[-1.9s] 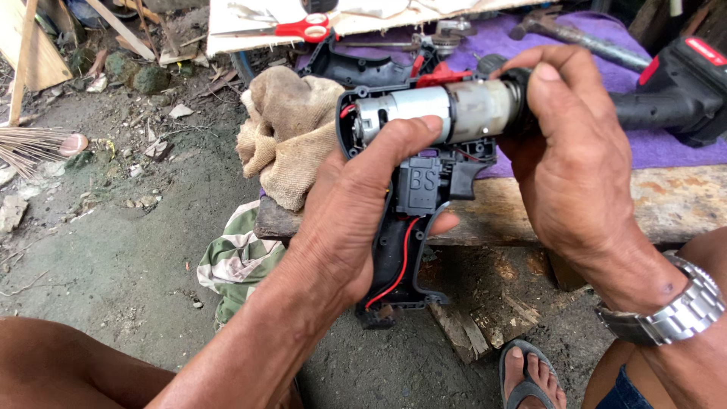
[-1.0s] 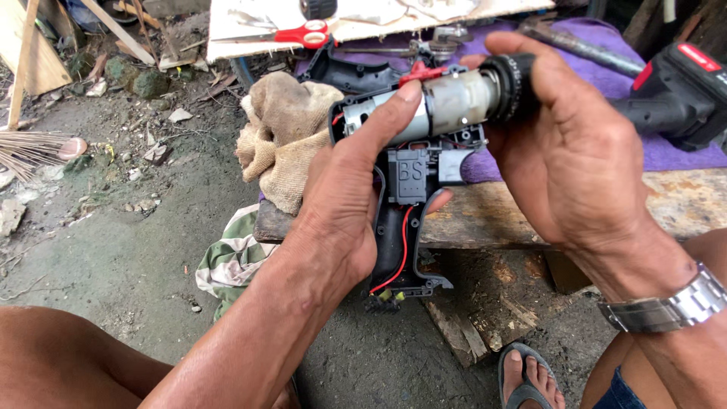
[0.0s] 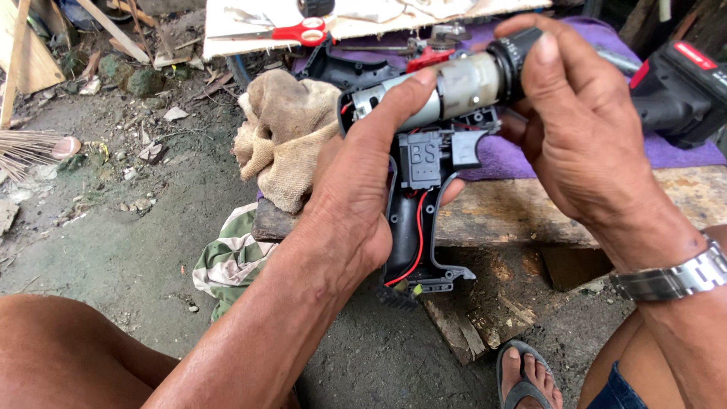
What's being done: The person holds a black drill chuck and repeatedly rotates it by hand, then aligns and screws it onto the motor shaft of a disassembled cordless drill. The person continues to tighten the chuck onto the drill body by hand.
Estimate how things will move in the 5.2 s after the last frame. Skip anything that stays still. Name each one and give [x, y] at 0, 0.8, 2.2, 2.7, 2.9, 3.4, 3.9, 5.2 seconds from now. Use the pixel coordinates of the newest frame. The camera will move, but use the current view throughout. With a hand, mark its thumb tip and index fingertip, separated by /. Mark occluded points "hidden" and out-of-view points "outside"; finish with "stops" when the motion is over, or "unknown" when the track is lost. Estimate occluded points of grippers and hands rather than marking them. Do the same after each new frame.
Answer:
disassembled cordless drill: [423, 153] [416, 152] [422, 142] [404, 145] [405, 154] [403, 169] [401, 170] [485, 133]
black drill chuck: [517, 64] [502, 68] [507, 46] [499, 65] [498, 88] [495, 116] [490, 117] [546, 41]
left hand: [421, 83]/[434, 108] [379, 76]/[414, 101] [415, 69]/[444, 88] [369, 58]/[409, 80] [383, 67]/[410, 86] [396, 91]/[411, 110] [411, 97]/[411, 123] [435, 76]/[429, 137]
right hand: [544, 44]/[500, 40] [541, 50]/[498, 62] [559, 29]/[470, 28] [523, 32]/[469, 38] [504, 41]/[450, 65] [495, 82]/[456, 103] [486, 78]/[445, 101] [589, 18]/[513, 56]

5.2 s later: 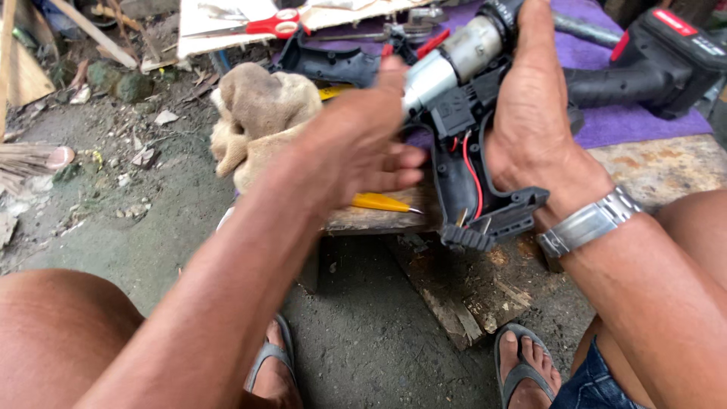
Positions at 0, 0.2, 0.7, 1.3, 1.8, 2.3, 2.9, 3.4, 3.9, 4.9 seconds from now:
disassembled cordless drill: [452, 116] [448, 118] [435, 135] [421, 141] [415, 139] [420, 139] [423, 142] [416, 138] [413, 142] [408, 149]
black drill chuck: [503, 16] [494, 12] [466, 14] [448, 26] [426, 19] [421, 15] [432, 29] [418, 32] stops
left hand: [398, 61]/[401, 124] [362, 49]/[360, 95] [459, 8]/outside outside outside outside/[423, 23] [374, 31]/[355, 34] [407, 47]/[393, 39] unknown
right hand: outside/[473, 34] outside/[466, 38] [492, 0]/outside [397, 86]/[406, 61] [379, 84]/[389, 74] [388, 80]/[377, 52] [395, 79]/[386, 70] [384, 74]/[382, 71] [379, 73]/[383, 88] [378, 82]/[381, 88]

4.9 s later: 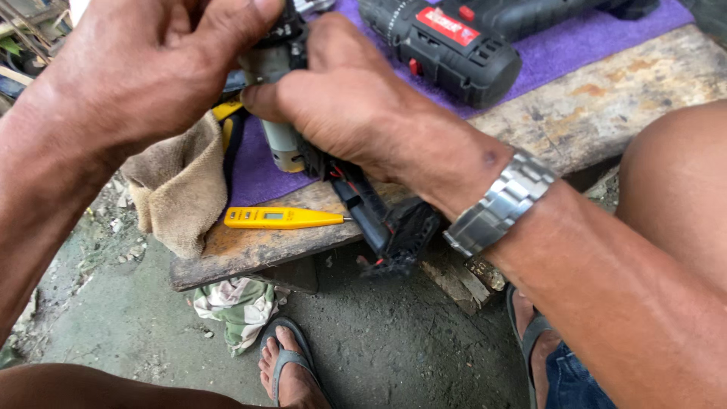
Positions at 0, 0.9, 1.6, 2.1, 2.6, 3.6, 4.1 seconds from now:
disassembled cordless drill: [318, 157] [321, 146] [320, 142] [324, 142] [326, 140] [323, 147] [320, 153]
black drill chuck: [276, 28] [294, 25] [303, 18] [309, 14] [301, 17] [284, 23] [286, 29]
left hand: [271, 1]/[257, 30] [312, 0]/[310, 13] outside [310, 15]/[302, 26] unknown
right hand: [250, 98]/[263, 101] [264, 85]/[275, 89] [281, 78]/[289, 74] [268, 83]/[289, 80] [260, 80]/[264, 86] [246, 94]/[257, 77] [252, 94]/[267, 70]

